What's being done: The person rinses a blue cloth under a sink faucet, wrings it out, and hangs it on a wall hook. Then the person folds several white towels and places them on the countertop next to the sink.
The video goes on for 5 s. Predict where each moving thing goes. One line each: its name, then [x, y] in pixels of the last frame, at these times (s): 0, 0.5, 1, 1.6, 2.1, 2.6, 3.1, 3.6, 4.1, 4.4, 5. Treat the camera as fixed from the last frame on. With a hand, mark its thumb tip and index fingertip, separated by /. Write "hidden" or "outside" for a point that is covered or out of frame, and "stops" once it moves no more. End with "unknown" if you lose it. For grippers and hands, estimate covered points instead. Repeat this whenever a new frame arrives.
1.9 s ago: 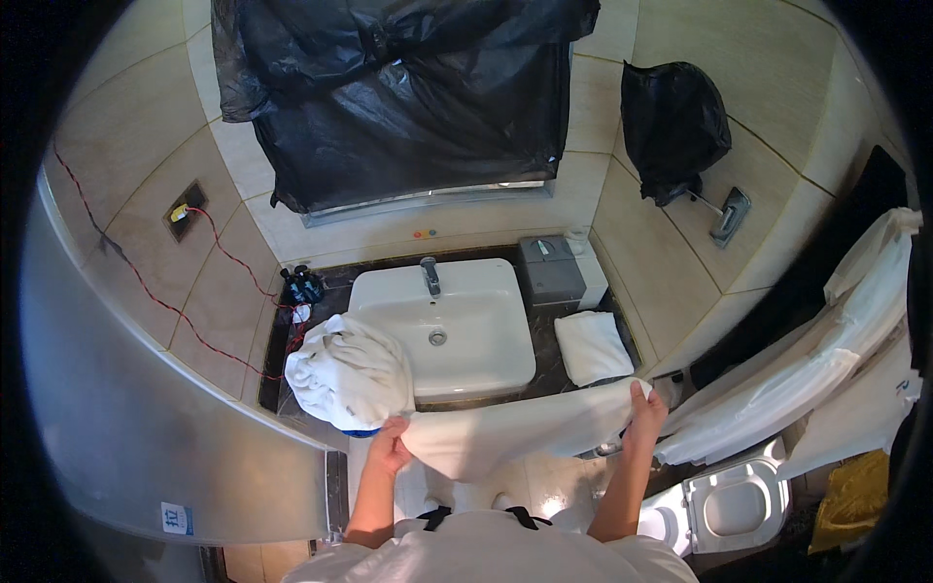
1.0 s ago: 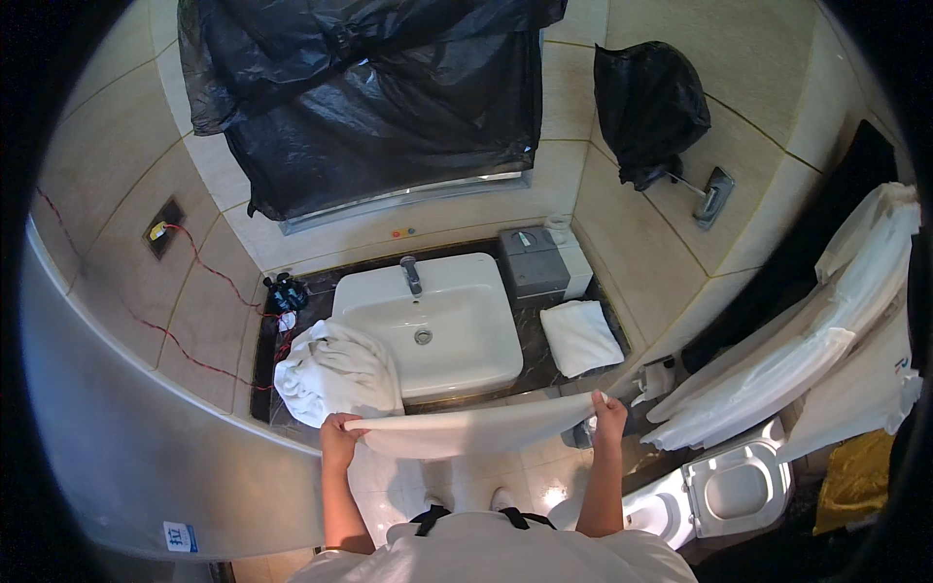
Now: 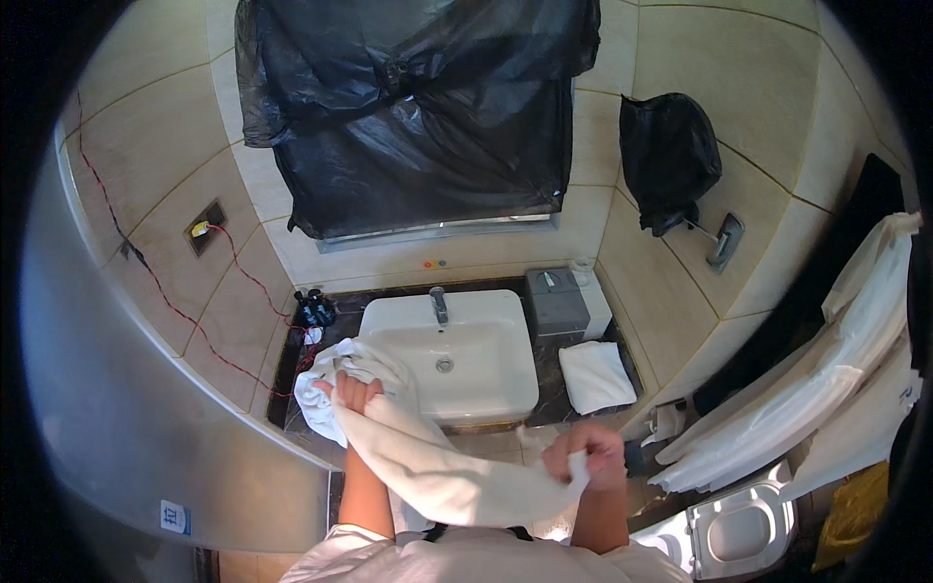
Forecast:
white hand towel: [445, 478] [464, 466] [470, 476] [514, 437] [527, 451] [532, 438] [569, 442] [586, 432] [587, 370] [586, 379] [616, 317]
left hand: [315, 384]/[346, 401] [431, 390]/[464, 421] [443, 397]/[450, 370] [488, 447]/[486, 437] [472, 437]/[476, 429] [468, 435]/[485, 421] [520, 482]/[518, 467] [550, 464]/[544, 449] [544, 369]/[536, 355] [557, 359]/[550, 342] [573, 305]/[575, 294]
right hand: [589, 446]/[572, 452] [475, 430]/[475, 417] [478, 432]/[468, 418] [544, 416]/[554, 412] [584, 425]/[591, 420] [584, 416]/[591, 412] [604, 406]/[610, 403] [634, 404]/[636, 402] [654, 368]/[660, 364] [647, 374]/[662, 357] [667, 353]/[670, 342]

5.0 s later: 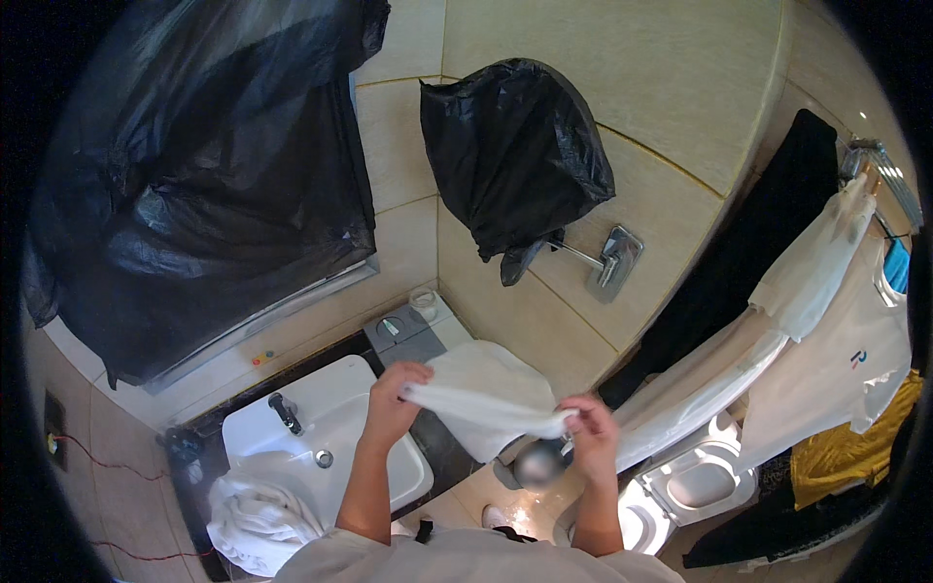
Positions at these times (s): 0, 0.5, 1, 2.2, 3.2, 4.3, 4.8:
white hand towel: [485, 398] [475, 430] [489, 422] [488, 411] [471, 413] stops
large white bath towel: [265, 517] [265, 517] [265, 517] [265, 517] [265, 517] [264, 531] [251, 546]
left hand: [426, 394]/[423, 384] [422, 448]/[422, 443] [456, 411]/[436, 402] [460, 392]/[441, 378] [443, 417]/[436, 424] [321, 539]/[299, 537] [316, 576]/[327, 568]
right hand: [565, 420]/[565, 407] [498, 475]/[491, 471] [518, 437]/[520, 433] [505, 445]/[505, 449] [513, 431]/[529, 435] [375, 511]/[371, 499] [314, 524]/[310, 531]

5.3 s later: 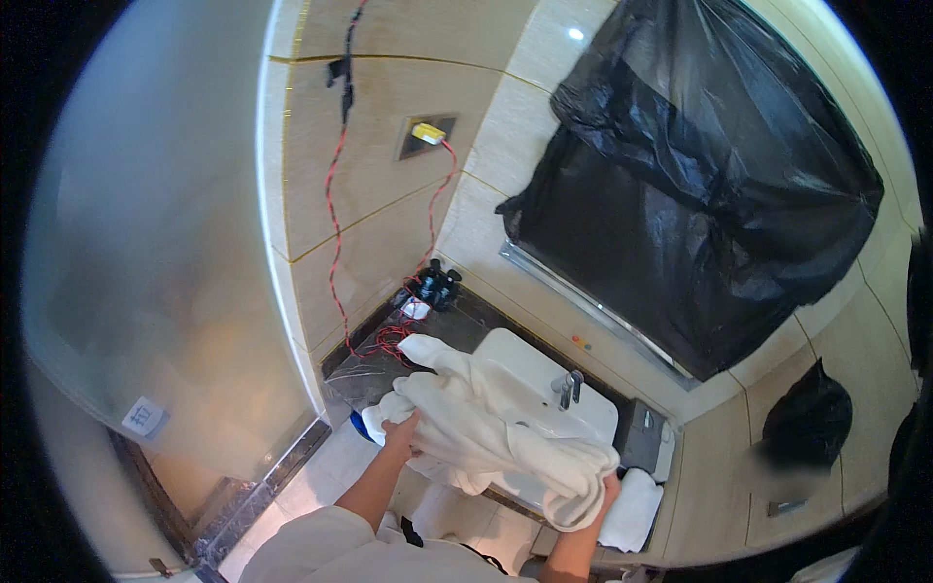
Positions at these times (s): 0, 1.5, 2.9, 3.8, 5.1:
large white bath towel: [481, 430] [572, 455] [639, 456] [667, 461] [594, 472]
left hand: [420, 415]/[396, 423] [434, 464]/[420, 444] [510, 476]/[521, 441] [429, 410]/[428, 399] [472, 453]/[465, 458]
right hand: [600, 472]/[595, 454] [537, 472]/[546, 466] [638, 467]/[626, 458] [640, 480]/[649, 473] [548, 471]/[551, 471]

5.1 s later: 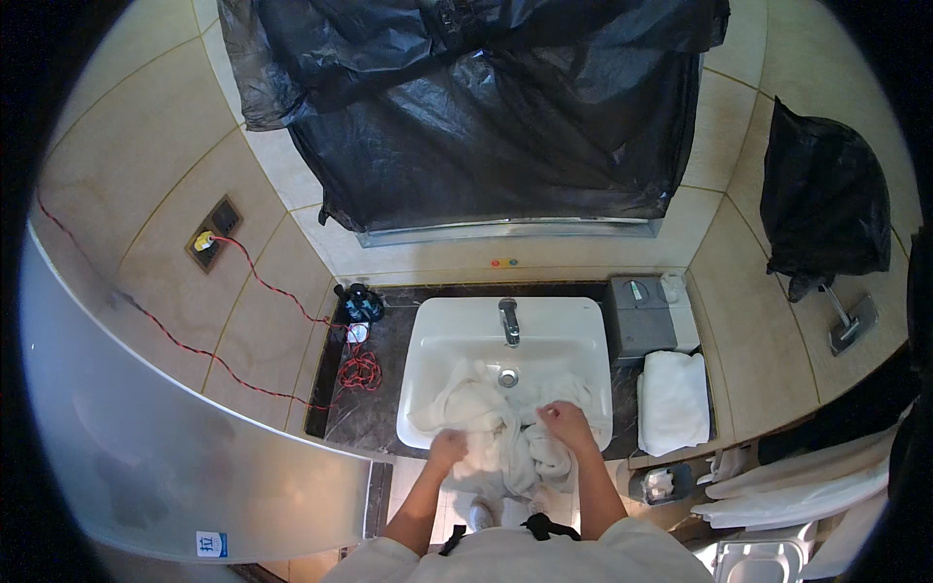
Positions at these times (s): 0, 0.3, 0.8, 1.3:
left hand: [463, 433]/[464, 438] [434, 422]/[439, 428] [441, 406]/[444, 395] [461, 429]/[463, 419]
right hand: [539, 416]/[551, 410] [544, 416]/[569, 406] [592, 418]/[601, 410] [478, 420]/[481, 394]

